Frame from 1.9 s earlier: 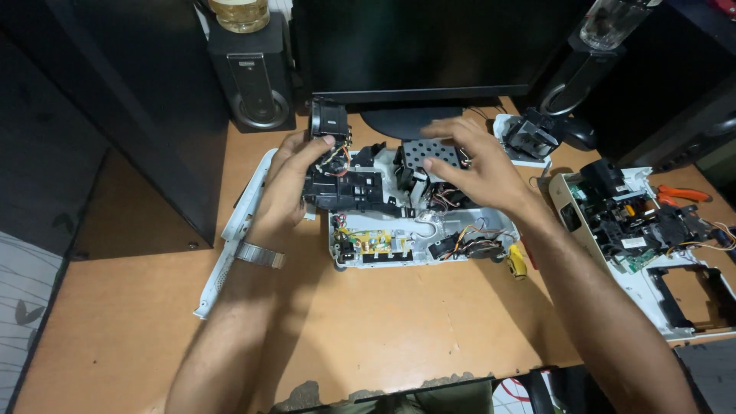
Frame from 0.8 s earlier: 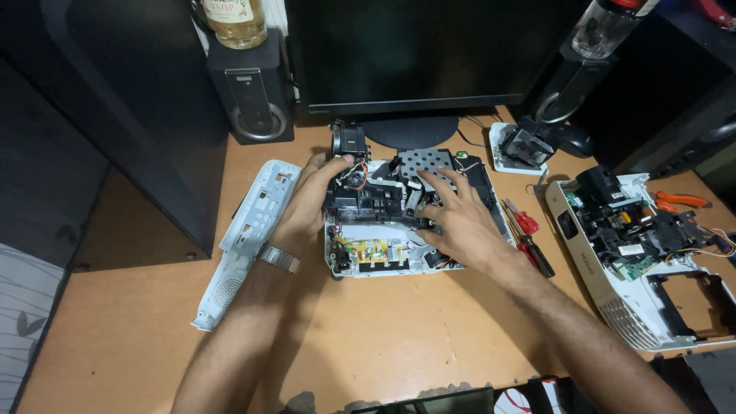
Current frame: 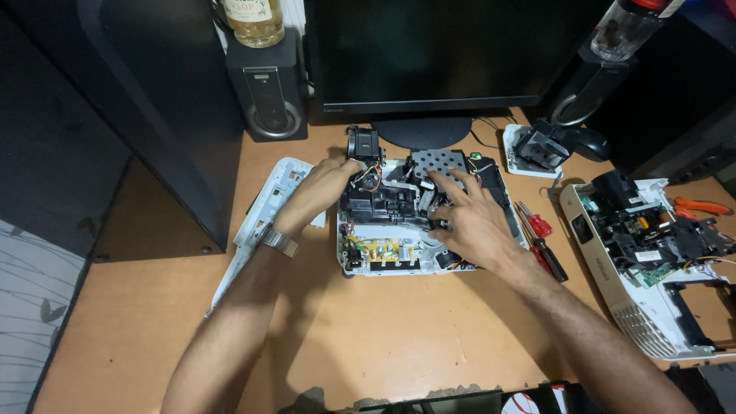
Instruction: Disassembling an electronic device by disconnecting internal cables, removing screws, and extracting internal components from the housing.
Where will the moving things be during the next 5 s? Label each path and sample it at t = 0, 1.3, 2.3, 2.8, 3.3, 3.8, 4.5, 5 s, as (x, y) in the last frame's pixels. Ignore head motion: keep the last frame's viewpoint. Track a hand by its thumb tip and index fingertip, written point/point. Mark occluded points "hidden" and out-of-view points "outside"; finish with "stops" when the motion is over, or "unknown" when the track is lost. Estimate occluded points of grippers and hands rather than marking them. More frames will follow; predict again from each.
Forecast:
left hand: (370, 162)/(362, 166) (361, 170)/(360, 171) (361, 169)/(355, 171) (359, 178)/(350, 177) (360, 176)/(351, 185) (359, 175)/(350, 174) (342, 226)/(344, 223) (342, 219)/(342, 222)
right hand: (435, 239)/(434, 224) (437, 237)/(436, 221) (439, 236)/(433, 221) (438, 240)/(434, 225) (436, 240)/(435, 225) (430, 239)/(433, 226) (368, 245)/(371, 238) (357, 235)/(354, 235)

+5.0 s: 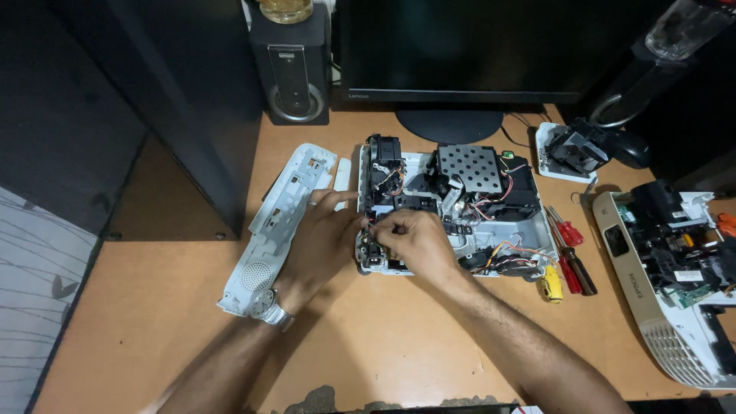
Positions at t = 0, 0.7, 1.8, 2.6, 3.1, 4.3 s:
left hand: (363, 214)/(363, 217) (357, 220)/(356, 212) (354, 228)/(367, 213) (347, 216)/(358, 197) (378, 157)/(368, 164) (383, 154)/(373, 159)
right hand: (377, 232)/(374, 231) (378, 240)/(375, 238) (381, 237)/(378, 230) (428, 214)/(421, 205) (475, 238)/(474, 235) (463, 237)/(457, 235)

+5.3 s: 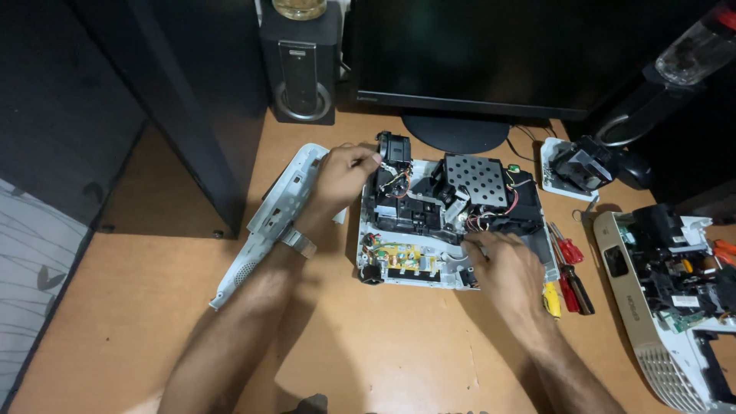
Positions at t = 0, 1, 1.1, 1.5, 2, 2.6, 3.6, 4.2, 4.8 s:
left hand: (378, 157)/(378, 159) (355, 158)/(368, 155) (378, 171)/(384, 169) (385, 173)/(381, 165) (385, 175)/(382, 175) (386, 175)/(381, 171) (374, 168)/(369, 172) (370, 202)/(364, 192) (370, 208)/(368, 192)
right hand: (471, 250)/(467, 244) (460, 257)/(461, 244) (460, 259)/(463, 245) (460, 256)/(463, 244) (468, 253)/(464, 245) (465, 255)/(464, 247) (477, 245)/(485, 255) (401, 200)/(381, 134) (392, 194)/(381, 138)

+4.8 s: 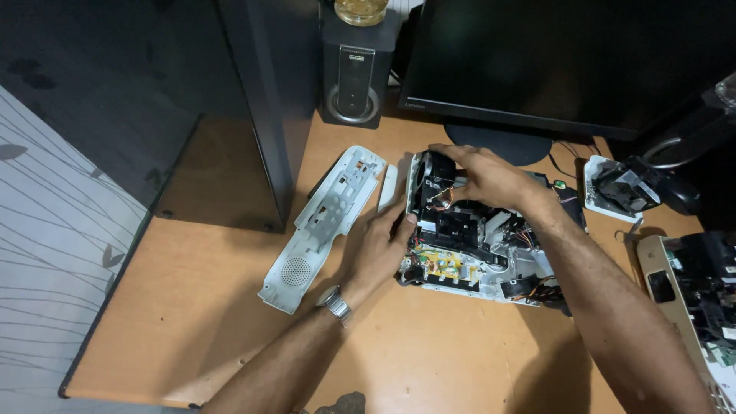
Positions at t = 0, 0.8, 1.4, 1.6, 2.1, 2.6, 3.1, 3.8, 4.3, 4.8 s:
right hand: (436, 201)/(429, 146) (436, 202)/(424, 149) (437, 200)/(425, 144) (437, 201)/(423, 146) (432, 208)/(420, 156) (443, 206)/(423, 150) (420, 160)/(418, 153) (424, 154)/(421, 155) (420, 157)/(417, 157) (476, 143)/(471, 140)

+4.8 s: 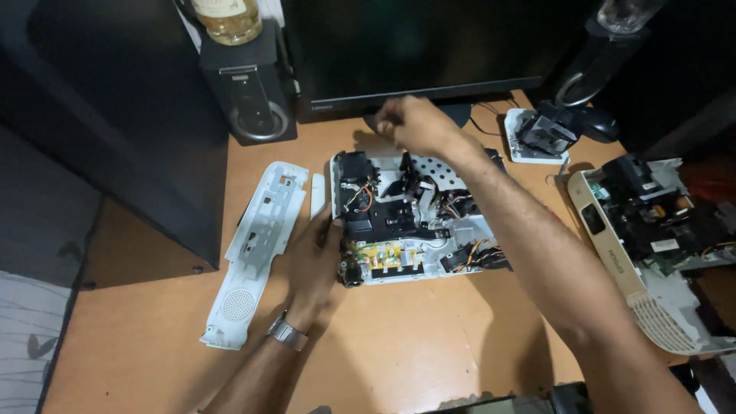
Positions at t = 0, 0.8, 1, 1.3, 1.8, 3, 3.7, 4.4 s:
left hand: (340, 221)/(335, 204) (344, 218)/(336, 203) (343, 219)/(337, 201) (339, 220)/(334, 200) (339, 217)/(335, 199) (339, 188)/(328, 167) (372, 172)/(353, 147) (372, 173)/(351, 150)
right hand: (381, 130)/(379, 128) (354, 159)/(357, 157) (350, 163)/(354, 161) (357, 157)/(358, 155) (354, 158)/(356, 152) (437, 236)/(429, 233) (431, 236)/(424, 226) (432, 231)/(426, 228)

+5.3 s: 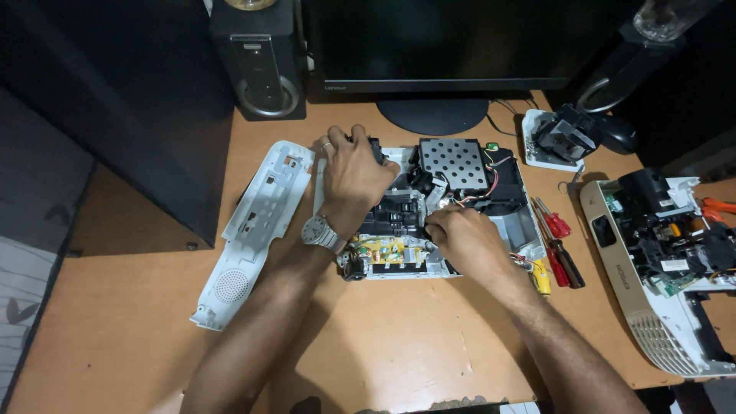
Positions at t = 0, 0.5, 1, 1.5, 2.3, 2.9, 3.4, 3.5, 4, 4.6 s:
left hand: (388, 164)/(361, 137) (384, 164)/(362, 138) (383, 170)/(360, 143) (389, 167)/(364, 142) (377, 165)/(365, 144) (374, 149)/(367, 139) (358, 149)/(369, 151) (359, 149)/(366, 148) (372, 149)/(365, 147) (374, 147)/(367, 142)
right hand: (433, 229)/(429, 232) (431, 231)/(428, 226) (432, 231)/(427, 231) (427, 237)/(425, 234) (427, 242)/(422, 238) (429, 239)/(418, 232) (433, 243)/(417, 236) (432, 244)/(417, 238) (430, 240)/(418, 233) (465, 242)/(437, 237)

